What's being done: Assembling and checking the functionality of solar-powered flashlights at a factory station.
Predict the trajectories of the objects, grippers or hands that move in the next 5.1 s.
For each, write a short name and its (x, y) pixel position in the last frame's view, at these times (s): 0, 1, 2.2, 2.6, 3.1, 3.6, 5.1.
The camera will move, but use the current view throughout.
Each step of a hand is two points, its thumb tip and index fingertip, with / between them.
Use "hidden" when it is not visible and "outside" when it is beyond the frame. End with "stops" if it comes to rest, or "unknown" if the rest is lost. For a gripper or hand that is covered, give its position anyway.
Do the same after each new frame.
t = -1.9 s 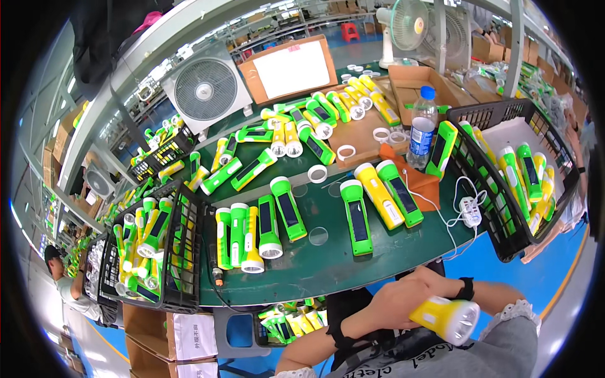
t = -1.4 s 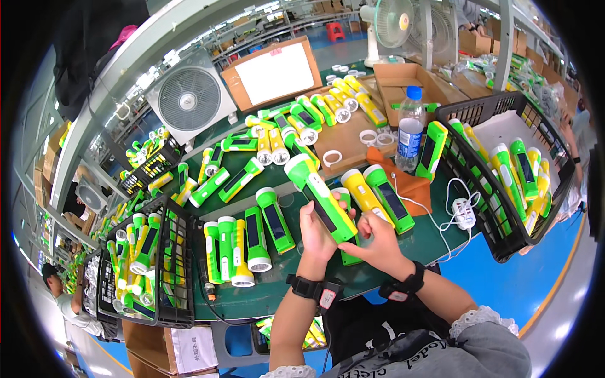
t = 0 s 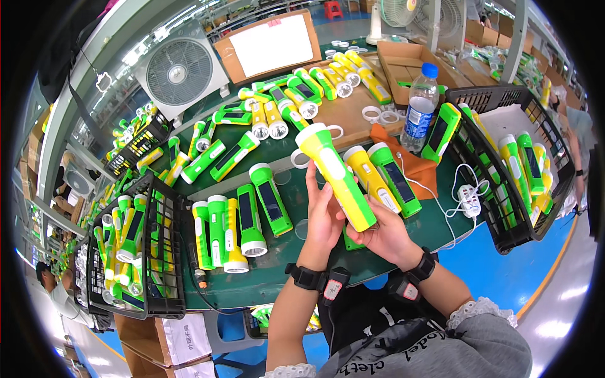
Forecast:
green and yellow solar flashlight: (337, 178) (545, 172) (515, 168) stops
green and yellow solar flashlight: (294, 117) (297, 129) (342, 206) (340, 203) (387, 331) (395, 349) (373, 309)
left hand: (327, 184)/(317, 161) (297, 125)/(281, 117) (335, 181)/(343, 185) (343, 182)/(347, 180) (399, 324)/(404, 297) (393, 354)/(406, 333) (376, 303)/(373, 288)
right hand: (371, 197)/(356, 206) (539, 196)/(552, 194) (351, 254)/(352, 220) (348, 233)/(354, 199) (383, 335)/(395, 313) (390, 353)/(394, 332) (382, 311)/(381, 279)

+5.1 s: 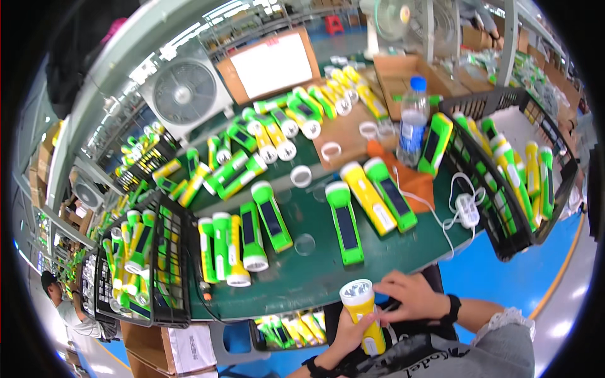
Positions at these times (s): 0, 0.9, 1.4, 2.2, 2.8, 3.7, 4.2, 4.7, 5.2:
green and yellow solar flashlight: (364, 317) (331, 214) (341, 214) (343, 222) (357, 215) (354, 217) (316, 202) (321, 200) (329, 193)
white charging cable: (426, 203) (426, 203) (426, 203) (420, 189) (409, 211) (408, 216) (427, 203) stops
left hand: (372, 312)/(370, 298) (327, 192)/(333, 191) (333, 198)/(341, 189) (325, 200)/(352, 200) (361, 216)/(344, 185) (366, 218)/(352, 187) (300, 197)/(321, 193) (305, 196)/(330, 178) (321, 197)/(327, 177)
right hand: (379, 320)/(376, 289) (341, 274)/(348, 255) (370, 290)/(370, 289) (394, 172)/(392, 164) (372, 207)/(366, 198) (384, 214)/(382, 205) (415, 176)/(415, 163) (359, 237)/(337, 228) (352, 237)/(367, 210)

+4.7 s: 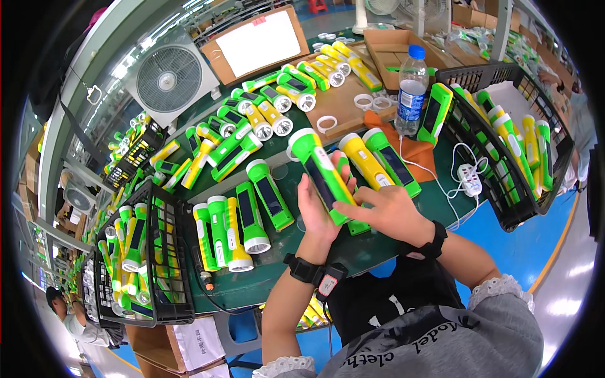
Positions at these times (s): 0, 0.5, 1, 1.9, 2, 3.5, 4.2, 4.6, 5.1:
green and yellow solar flashlight: (323, 177) (332, 169) (293, 275) (400, 250) (400, 251) (391, 271) (387, 265) (343, 187) (366, 41)
left hand: (307, 174)/(330, 154) (324, 174)/(328, 153) (297, 301)/(311, 242) (427, 302)/(381, 227) (427, 302)/(382, 228) (369, 269)/(404, 267) (397, 272)/(377, 246) (325, 172)/(361, 174) (375, 46)/(363, 30)
right hand: (365, 213)/(343, 205) (358, 214)/(372, 185) (394, 212)/(394, 209) (417, 184)/(402, 183) (416, 186)/(403, 183) (399, 237)/(395, 219) (388, 246)/(401, 215) (414, 218)/(414, 214) (419, 231)/(416, 228)

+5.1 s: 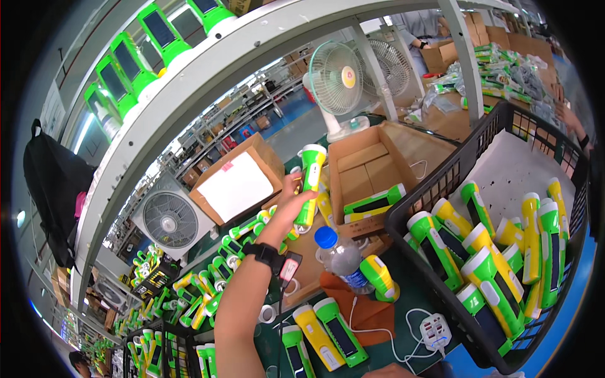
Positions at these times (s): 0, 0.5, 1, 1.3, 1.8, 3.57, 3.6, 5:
green and yellow solar flashlight: (308, 187) (372, 193) (366, 190) stops
green and yellow solar flashlight: hidden hidden hidden (265, 251) (241, 277) (280, 356) (279, 359) (291, 358)
left hand: (314, 196)/(301, 175) (360, 202)/(364, 192) (281, 257)/(277, 237) (281, 269)/(277, 253) (245, 277)/(224, 266) (271, 335)/(290, 333) (269, 334)/(288, 333) (278, 345)/(289, 335)
right hand: outside outside outside outside (374, 373)/(375, 366) outside outside (349, 309)/(353, 302)

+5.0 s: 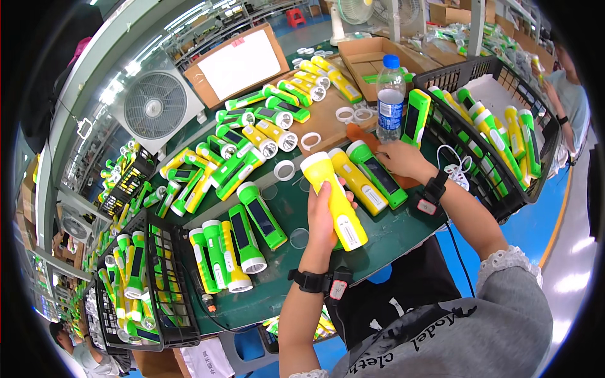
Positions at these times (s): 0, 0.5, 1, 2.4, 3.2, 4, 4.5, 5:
green and yellow solar flashlight: (335, 201) (347, 193) (341, 201) (322, 208) (294, 204) (302, 218) (315, 222) (370, 205)
white charging cable: (423, 180) (391, 186) (390, 193) (407, 178) (413, 171) stops
left hand: (324, 182)/(331, 175) (352, 191)/(336, 168) (358, 196)/(336, 173) (307, 198)/(330, 181) (298, 186)/(263, 175) (293, 191)/(303, 190) (290, 190)/(312, 183) (402, 213)/(405, 175)
right hand: (380, 157)/(383, 152) (363, 176)/(356, 169) (357, 188)/(354, 180) (384, 167)/(387, 164) (355, 203)/(345, 195) (301, 187)/(299, 173) (394, 143)/(390, 141) (381, 89)/(393, 59)

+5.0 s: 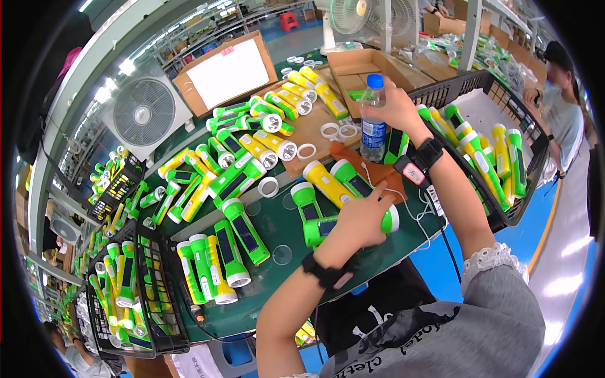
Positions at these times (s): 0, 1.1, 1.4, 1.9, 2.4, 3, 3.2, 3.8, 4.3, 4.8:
green and yellow solar flashlight: (352, 226) (279, 238) (274, 235) (277, 235) (281, 235) (289, 233) (292, 234) (302, 237) (311, 247) (308, 245)
water bottle with blue cap: (373, 120) (372, 108) (368, 110) (367, 110) (363, 99) (374, 118) (372, 128) stops
orange cloth: (380, 176) (380, 176) (380, 176) (380, 176) (380, 176) (380, 176) (380, 176) (356, 184) (338, 210) (346, 211)
left hand: (382, 234)/(387, 197) (289, 235)/(290, 200) (245, 213)/(261, 196) unknown
right hand: (367, 111)/(381, 80) (347, 140)/(343, 137) (342, 142)/(337, 140) (344, 143)/(337, 141) (351, 116)/(334, 102) (361, 103)/(374, 79) (352, 120)/(349, 91) (327, 166)/(327, 160) (314, 205)/(309, 201) (317, 202)/(310, 201)

